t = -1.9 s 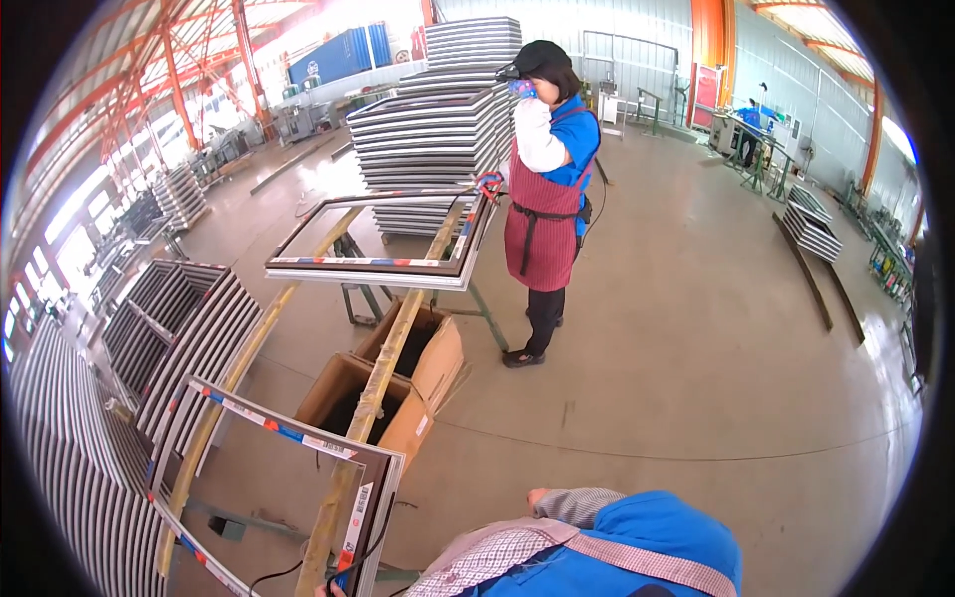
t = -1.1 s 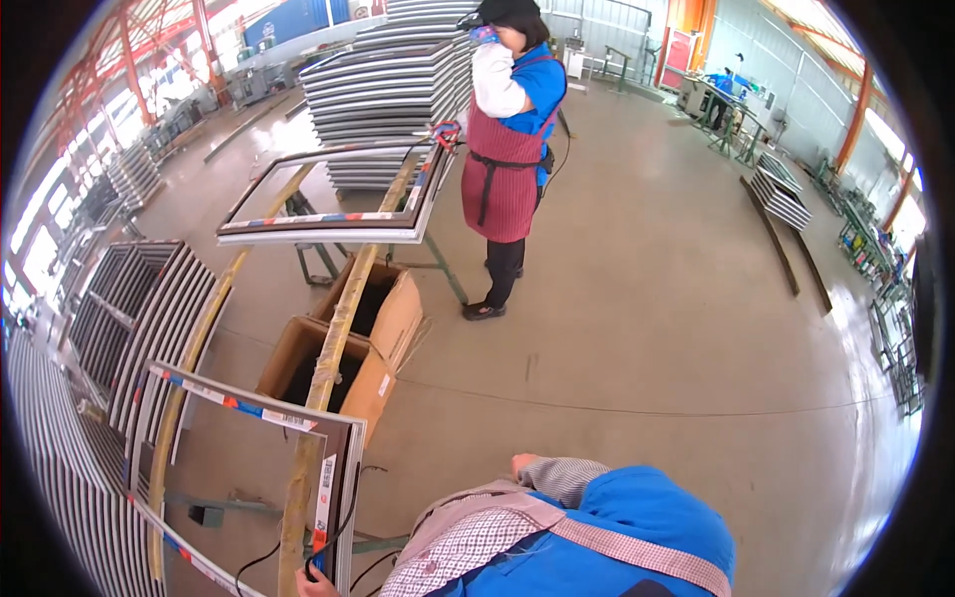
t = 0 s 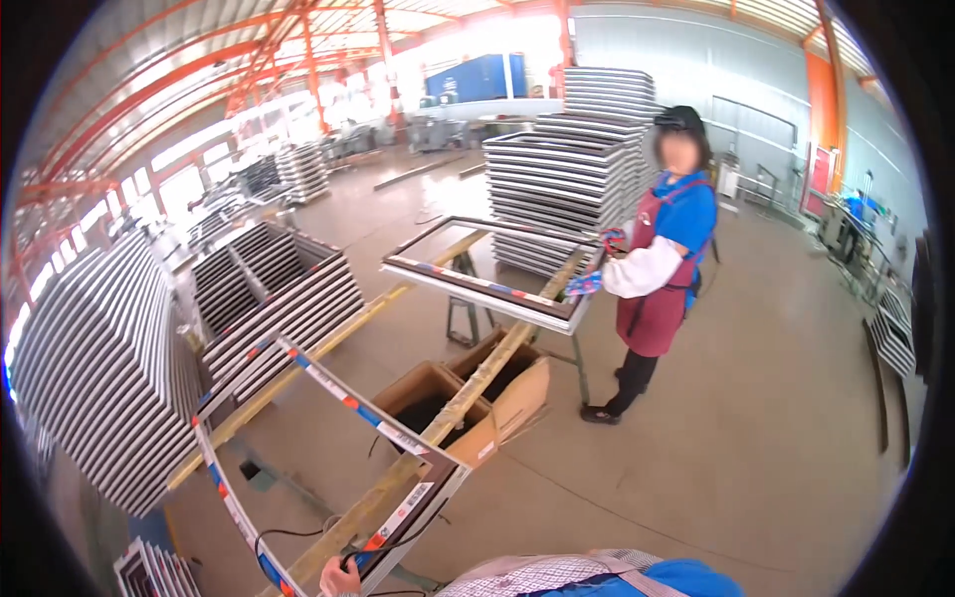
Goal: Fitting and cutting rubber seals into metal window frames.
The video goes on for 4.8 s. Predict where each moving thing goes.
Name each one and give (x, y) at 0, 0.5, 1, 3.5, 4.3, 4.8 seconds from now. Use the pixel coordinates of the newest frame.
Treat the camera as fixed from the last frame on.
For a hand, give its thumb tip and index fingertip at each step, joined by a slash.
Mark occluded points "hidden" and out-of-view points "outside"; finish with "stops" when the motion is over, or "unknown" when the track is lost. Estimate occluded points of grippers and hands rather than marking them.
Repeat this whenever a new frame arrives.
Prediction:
right hand: (573, 560)/(569, 561) (576, 572)/(571, 572) (553, 575)/(560, 574) outside unknown

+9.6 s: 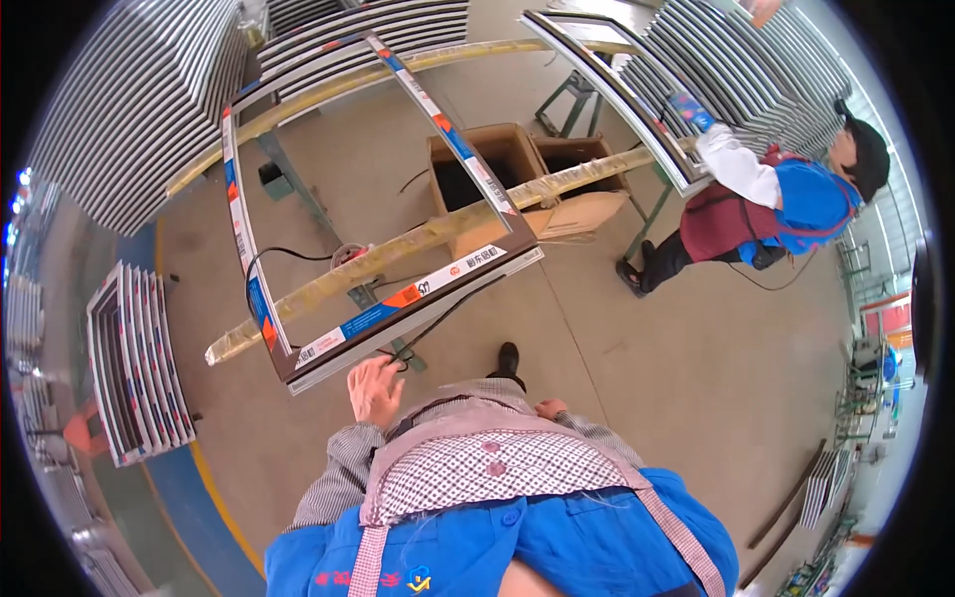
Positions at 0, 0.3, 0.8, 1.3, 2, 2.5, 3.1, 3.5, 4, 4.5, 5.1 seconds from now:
black rubber seal strip: (385, 354) (276, 261) stops
red-handled scissors: hidden hidden (361, 235) hidden hidden (357, 250) (334, 249) (530, 199) (604, 156) (586, 210) (667, 178)
red seal roller tool with white wheels: hidden hidden (366, 231) hidden hidden (355, 244) (325, 219) (531, 172) (590, 149) (599, 169) (657, 133)
left hand: (397, 381)/(394, 369) (441, 360)/(433, 356) (429, 309)/(427, 309) (376, 246)/(372, 255) (356, 287)/(351, 283) (347, 283)/(340, 269) (328, 257)/(315, 239) (515, 218)/(506, 189) (595, 199)/(586, 158) (551, 194)/(554, 201) (647, 194)/(636, 178)
right hand: (533, 405)/(537, 410) (559, 355)/(559, 361) (555, 222)/(556, 212) (476, 210)/(481, 170) (450, 204)/(456, 164) (453, 198)/(465, 165) (449, 197)/(457, 165) (504, 181)/(492, 194) (572, 148)/(564, 156) (572, 175)/(564, 185) (661, 123)/(652, 113)

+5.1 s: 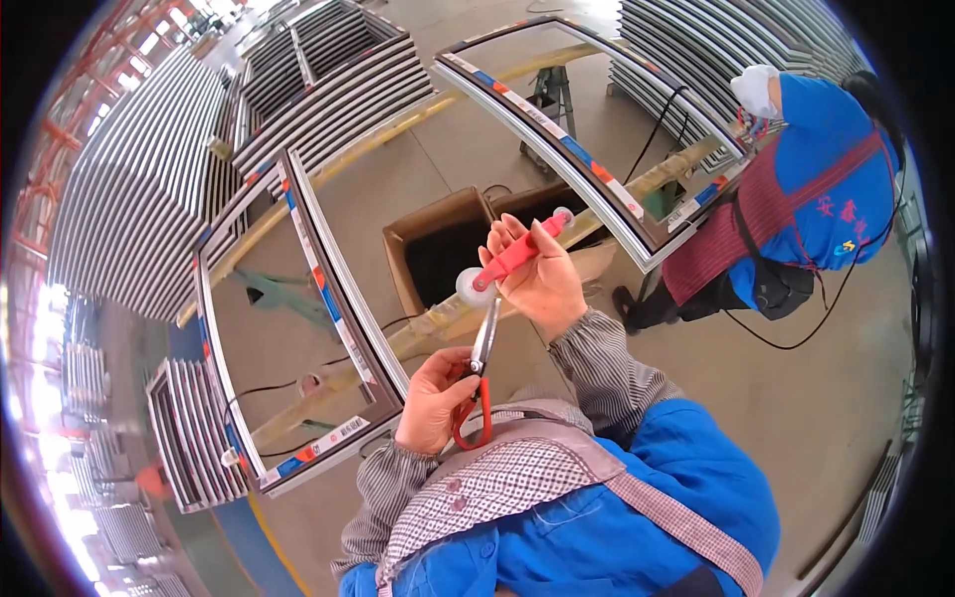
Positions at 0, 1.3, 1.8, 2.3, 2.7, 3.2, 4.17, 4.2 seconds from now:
red-handled scissors: (477, 373) (515, 402) (508, 398) (514, 399) (515, 398) (515, 396) (489, 387) (484, 387)
red seal roller tool with white wheels: (516, 254) (526, 272) (521, 274) (517, 275) (520, 277) (525, 270) (546, 262) (551, 261)
left hand: (474, 380)/(470, 350) (525, 419)/(520, 386) stops
right hand: (535, 223)/(509, 218) (552, 236)/(515, 234) (544, 238)/(508, 239) (540, 242)/(509, 242) (540, 244)/(509, 247) (546, 238)/(516, 240) (566, 231)/(538, 232) (573, 229)/(546, 229)

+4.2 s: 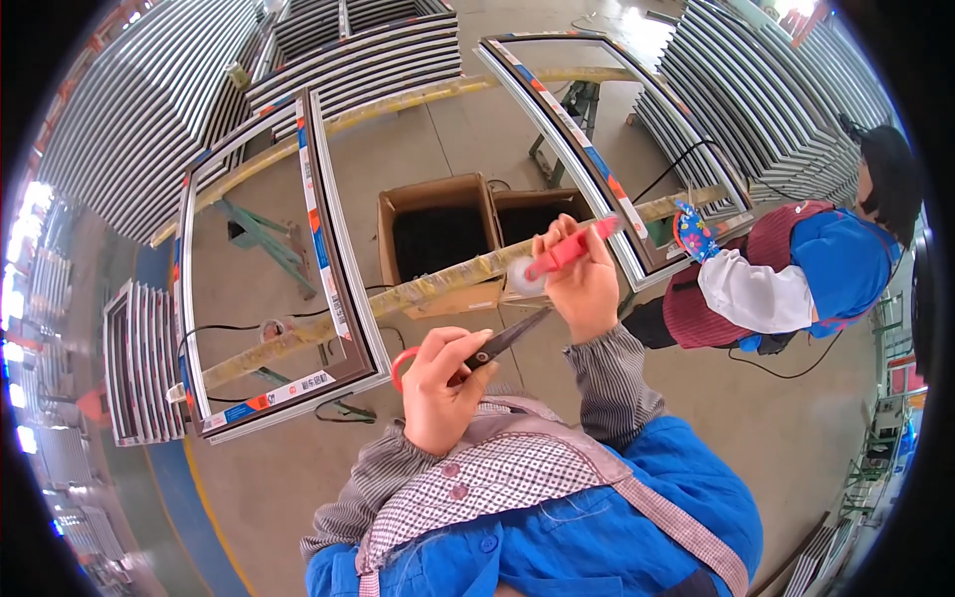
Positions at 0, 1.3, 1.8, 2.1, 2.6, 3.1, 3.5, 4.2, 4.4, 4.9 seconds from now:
red-handled scissors: (477, 358) (389, 350) (396, 372) (422, 380) (435, 380) (430, 381) (438, 386) (435, 395) (438, 385) (441, 397)
red seal roller tool with white wheels: (564, 251) (540, 318) (524, 322) (514, 342) (496, 344) (543, 275) (568, 267) (572, 263) (577, 263) (582, 269)
left hand: (488, 374)/(487, 343) (430, 351)/(438, 339) (368, 333)/(381, 320) (410, 346)/(430, 351) (431, 352)/(450, 352) (430, 349)/(446, 345) (439, 361)/(453, 359) (434, 362)/(451, 359) (438, 357)/(454, 354) (441, 363)/(458, 359)
right hand: (591, 226)/(567, 219) (524, 343)/(488, 342) (517, 297)/(509, 307) (520, 318)/(512, 326) (497, 326)/(490, 333) (556, 257)/(542, 262) (593, 247)/(564, 246) (595, 246)/(568, 244) (601, 246)/(573, 241) (600, 260)/(571, 253)

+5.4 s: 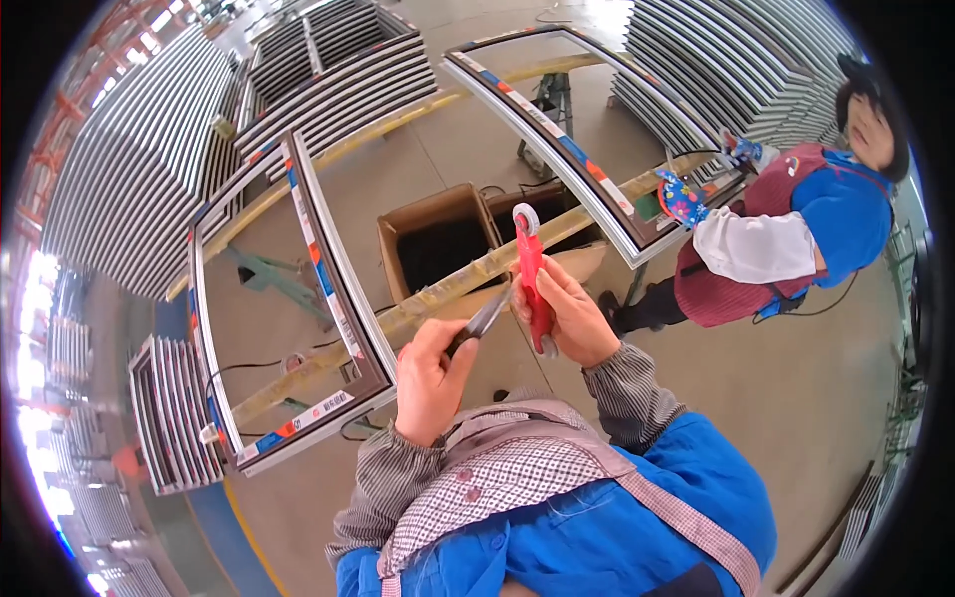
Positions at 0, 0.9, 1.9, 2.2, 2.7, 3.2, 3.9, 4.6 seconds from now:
red-handled scissors: (466, 334) (439, 319) (442, 316) (376, 286) (446, 306) (476, 282) (451, 277) (470, 272)
red seal roller tool with white wheels: (534, 284) (523, 287) (531, 297) (530, 309) (532, 300) (530, 288) (522, 304) (526, 291)
left hand: (470, 343)/(469, 327) (460, 321)/(446, 304) (467, 317)/(446, 299) (398, 286)/(380, 273) (477, 305)/(471, 301) (501, 281)/(498, 283) (469, 275)/(471, 278) (491, 271)/(493, 270)
right hand: (539, 271)/(514, 268) (526, 293)/(510, 283) (533, 294)/(515, 288) (534, 313)/(515, 308) (536, 304)/(520, 297) (533, 311)/(537, 291) (524, 305)/(511, 301) (529, 292)/(514, 285)

